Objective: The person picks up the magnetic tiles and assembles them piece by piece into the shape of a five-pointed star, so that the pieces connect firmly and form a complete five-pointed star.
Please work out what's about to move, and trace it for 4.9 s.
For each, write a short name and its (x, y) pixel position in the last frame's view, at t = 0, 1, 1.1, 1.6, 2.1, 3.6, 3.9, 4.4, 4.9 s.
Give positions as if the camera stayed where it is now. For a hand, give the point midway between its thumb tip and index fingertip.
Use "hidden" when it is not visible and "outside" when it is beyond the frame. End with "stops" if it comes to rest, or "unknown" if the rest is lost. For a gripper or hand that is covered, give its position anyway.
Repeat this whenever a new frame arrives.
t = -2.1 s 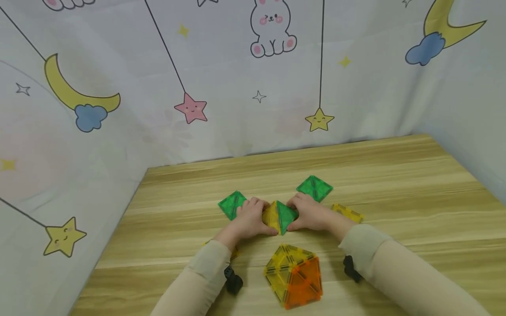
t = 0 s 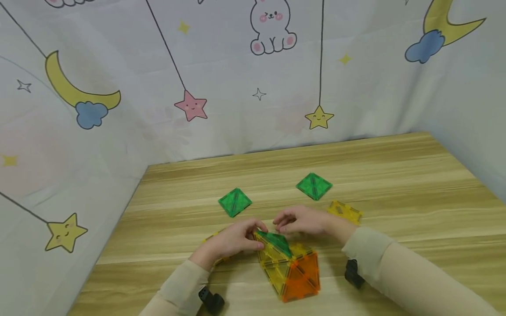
yellow magnetic tile pair: (217, 248) (217, 248) (217, 248) (217, 248) (223, 246) (261, 219) (263, 218) (262, 212) (261, 205)
left hand: (261, 237) (257, 213) (261, 212) (262, 216) (228, 234) (255, 219) (251, 218) (253, 215) (252, 201)
right hand: (272, 226) (293, 212) (297, 212) (297, 214) (284, 217) (272, 218) (271, 218) (272, 212) (272, 199)

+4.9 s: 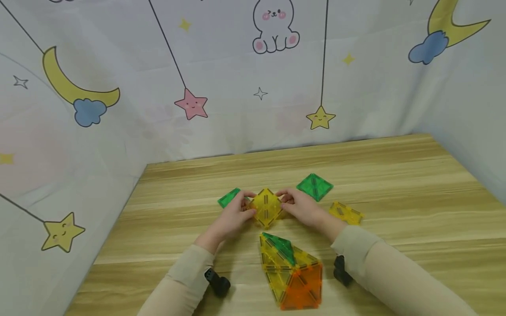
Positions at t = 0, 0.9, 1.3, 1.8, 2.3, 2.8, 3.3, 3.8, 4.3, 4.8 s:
yellow and orange magnetic tile pentagon: (296, 282) (296, 282) (296, 282) (296, 282) (296, 286) (290, 279) (285, 250) (284, 245) (281, 249) (281, 249)
yellow and green magnetic tile pair: (277, 250) (277, 250) (277, 250) (277, 256) (275, 254) (271, 249) (269, 226) (268, 220) stops
yellow magnetic tile pair: (266, 208) (284, 223) (298, 234) (306, 244) (310, 255) (302, 246) (298, 224) (297, 220) stops
yellow magnetic tile pair: (345, 214) (345, 214) (345, 214) (345, 214) (345, 214) (345, 214) (345, 214) (345, 214) (349, 228) (350, 241)
left hand: (252, 202) (270, 212) (283, 219) (284, 232) (274, 238) (269, 238) (263, 217) (262, 212) (285, 208) (331, 229)
right hand: (273, 199) (281, 204) (294, 218) (304, 229) (308, 241) (297, 232) (294, 213) (312, 205) (332, 218) (336, 229)

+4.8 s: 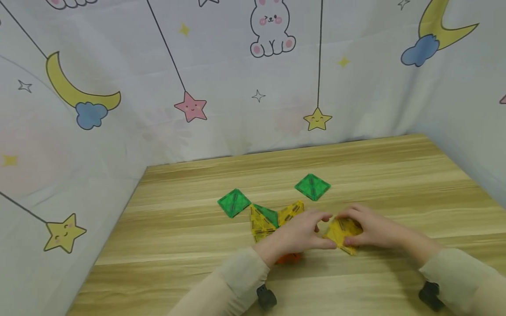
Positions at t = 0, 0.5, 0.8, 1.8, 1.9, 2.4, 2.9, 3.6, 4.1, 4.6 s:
yellow magnetic tile pair: (343, 233) (348, 235) (347, 236) (345, 232) (345, 232) (325, 229) (311, 220) (303, 229) (297, 243) (305, 244)
left hand: (328, 227) (337, 235) (333, 234) (330, 230) (330, 228) (307, 221) (294, 217) (285, 230) (275, 239) (282, 246)
right hand: (333, 227) (347, 235) (346, 235) (345, 228) (343, 226) (321, 221) (315, 220) (306, 229) (297, 239) (300, 240)

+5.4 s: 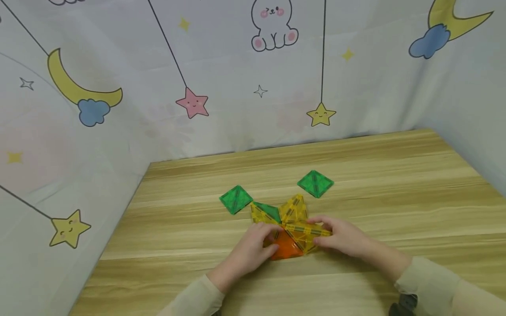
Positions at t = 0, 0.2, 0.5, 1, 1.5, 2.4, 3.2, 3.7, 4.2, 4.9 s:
yellow and orange magnetic tile pentagon: (285, 242) (285, 242) (285, 241) (285, 241) (289, 229) (287, 222) (278, 218) stops
yellow and green magnetic tile pair: (265, 213) (264, 211) (264, 211) (264, 211) (266, 202) stops
yellow magnetic tile pair: (294, 210) (293, 208) (292, 207) (293, 206) (293, 197) (292, 191) stops
yellow magnetic tile pair: (308, 235) (306, 232) (306, 232) (306, 231) (307, 220) (308, 211) stops
green magnetic tile pair: (315, 183) (315, 183) (315, 183) (327, 199) (347, 211) (331, 249) (309, 259) (298, 258) (293, 249) (294, 231)
left hand: (276, 237) (276, 235) (276, 234) (277, 233) (278, 223) (283, 231) (286, 253) (286, 253) (278, 234) (276, 224)
right hand: (303, 229) (308, 214) (313, 194) (326, 203) (341, 215) (325, 252) (311, 255) (301, 253) (295, 239) (300, 227)

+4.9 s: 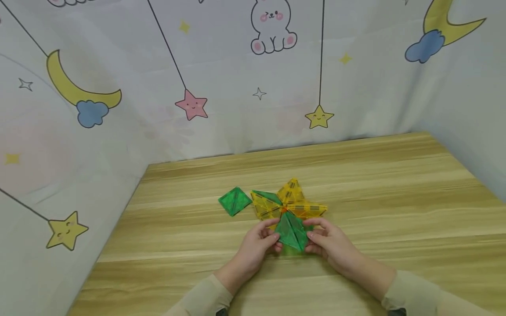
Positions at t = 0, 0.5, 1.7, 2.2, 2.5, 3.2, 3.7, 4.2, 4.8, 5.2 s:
green magnetic tile pair: (235, 201) (235, 201) (235, 201) (237, 212) (240, 224) (241, 243) (240, 245) (240, 245) (240, 244) (248, 238)
left hand: (275, 226) (279, 229) (237, 207) (235, 212) (237, 222) (238, 240) (236, 243) (230, 244) (232, 238) (238, 227)
right hand: (299, 228) (293, 230) (301, 229) (296, 227) (287, 225) (262, 241) (245, 244) (247, 244) (246, 244) (256, 236)

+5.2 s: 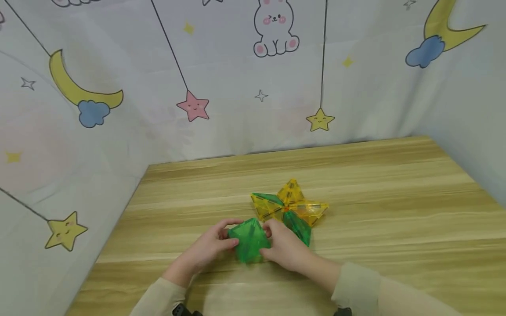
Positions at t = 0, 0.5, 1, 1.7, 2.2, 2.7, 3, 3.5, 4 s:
yellow and orange magnetic tile pentagon: (280, 213) (280, 213) (280, 213) (293, 205) (294, 207) (295, 211) (296, 212) (295, 209) (292, 208)
green magnetic tile pair: (298, 226) (298, 226) (298, 226) (307, 220) (309, 225) (311, 230) (313, 231) (312, 228) (309, 225)
green magnetic tile pair: (249, 240) (265, 229) (272, 226) (275, 225) (277, 227) (278, 230) stops
left hand: (238, 229) (252, 219) (260, 216) (266, 224) (268, 228) (270, 232) (270, 233) (269, 234) (252, 205)
right hand: (257, 237) (270, 234) (272, 238) (292, 228) (299, 228) (302, 230) (303, 231) (303, 231) (314, 205)

